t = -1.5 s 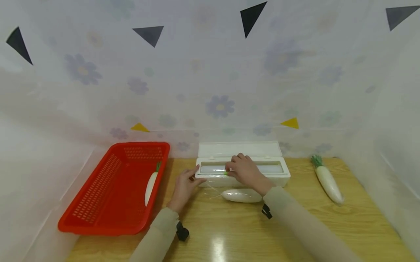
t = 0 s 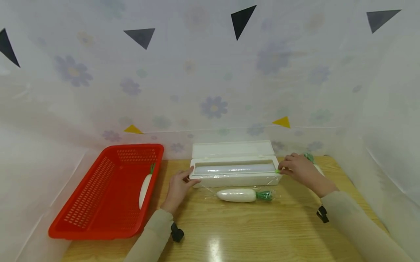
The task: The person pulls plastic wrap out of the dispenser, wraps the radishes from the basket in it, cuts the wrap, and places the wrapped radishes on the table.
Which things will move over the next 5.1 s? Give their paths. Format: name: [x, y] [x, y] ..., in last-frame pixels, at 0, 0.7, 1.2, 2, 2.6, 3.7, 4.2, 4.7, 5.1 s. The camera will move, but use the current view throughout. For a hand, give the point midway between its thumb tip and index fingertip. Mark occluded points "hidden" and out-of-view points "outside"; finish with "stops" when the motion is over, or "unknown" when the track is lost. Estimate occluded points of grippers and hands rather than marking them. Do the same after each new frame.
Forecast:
white radish with green top: [241, 195] [241, 195] [241, 195] [239, 196] [238, 197] [238, 218] [237, 215] [236, 212] [235, 205]
clear plastic wrap sheet: [238, 191] [238, 191] [239, 192] [238, 194] [236, 195] [234, 212] [234, 209] [234, 207] [233, 204]
left hand: [199, 174] [193, 172] [233, 197] [230, 194] [227, 196] [230, 221] [228, 216] [226, 212] [224, 206]
right hand: [282, 173] [274, 168] [252, 195] [251, 193] [247, 199] [246, 219] [246, 215] [246, 213] [247, 206]

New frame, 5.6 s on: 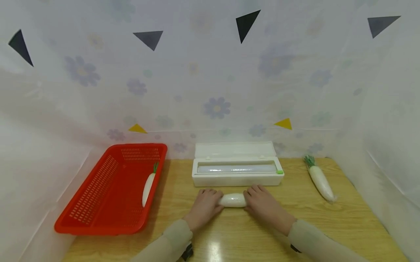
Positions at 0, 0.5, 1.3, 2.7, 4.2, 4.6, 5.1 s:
white radish with green top: [237, 200] [238, 208] [239, 212] [238, 206] [237, 201] [238, 207] [241, 216]
clear plastic wrap sheet: [234, 200] [236, 208] [237, 212] [236, 206] [234, 201] [236, 207] [239, 216]
left hand: [225, 202] [226, 209] [225, 214] [222, 209] [222, 201] [224, 208] [225, 219]
right hand: [247, 202] [248, 208] [250, 212] [250, 204] [248, 201] [251, 206] [252, 214]

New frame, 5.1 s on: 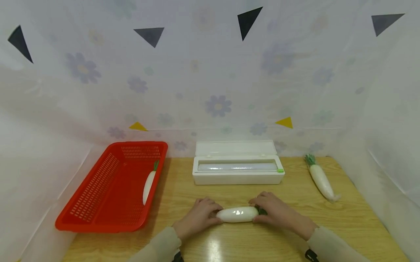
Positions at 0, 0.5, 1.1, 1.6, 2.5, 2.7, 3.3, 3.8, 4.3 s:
white radish with green top: [241, 214] [241, 210] [240, 207] stops
clear plastic wrap sheet: [239, 214] [239, 210] [238, 207] stops
left hand: [225, 217] [224, 212] [224, 209] [225, 206] [221, 210] [219, 207] [220, 201] [227, 201] [233, 204]
right hand: [252, 213] [253, 210] [252, 204] stops

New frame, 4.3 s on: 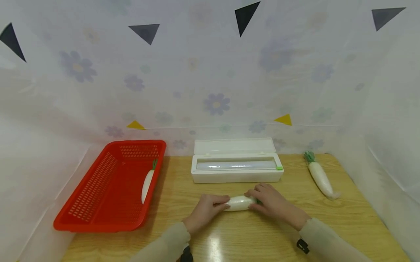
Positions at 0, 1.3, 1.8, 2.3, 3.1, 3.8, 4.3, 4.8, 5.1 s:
white radish with green top: [240, 203] [233, 203] [233, 202] [233, 202] [232, 201] [233, 199] [236, 204] [232, 208] [230, 210]
clear plastic wrap sheet: [239, 203] [233, 203] [233, 202] [233, 202] [232, 201] [233, 199] [236, 204] [232, 208] [230, 210]
left hand: [232, 202] [217, 201] [218, 201] [218, 200] [218, 200] [220, 198] [222, 202] [222, 215] [223, 220]
right hand: [248, 201] [264, 201] [261, 197] [261, 198] [261, 197] [258, 195] [263, 192] [262, 194] [253, 201]

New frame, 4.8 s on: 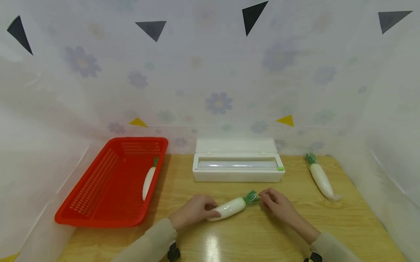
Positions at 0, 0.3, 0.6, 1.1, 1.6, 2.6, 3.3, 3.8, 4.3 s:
white radish with green top: [233, 207] [230, 209] [236, 214] [239, 214] [260, 219] [315, 195] [304, 174] [303, 173] [300, 176]
clear plastic wrap sheet: [233, 207] [230, 209] [236, 214] [239, 214] [260, 219] [315, 195] [304, 174] [303, 173] [299, 176]
left hand: [222, 214] [224, 218] [232, 227] [238, 231] [227, 219] [206, 198] [203, 196] [203, 193] [204, 176]
right hand: [263, 194] [254, 200] [245, 206] [241, 207] [260, 211] [314, 192] [305, 174] [304, 172] [292, 160]

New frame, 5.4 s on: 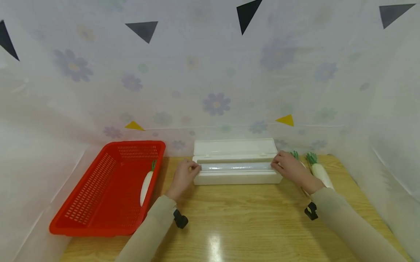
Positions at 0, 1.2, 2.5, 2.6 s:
clear plastic wrap sheet: [236, 167] [237, 165] [236, 151] [237, 151]
left hand: [202, 168] [201, 161] [194, 139] [194, 137]
right hand: [273, 167] [274, 163] [284, 141] [285, 139]

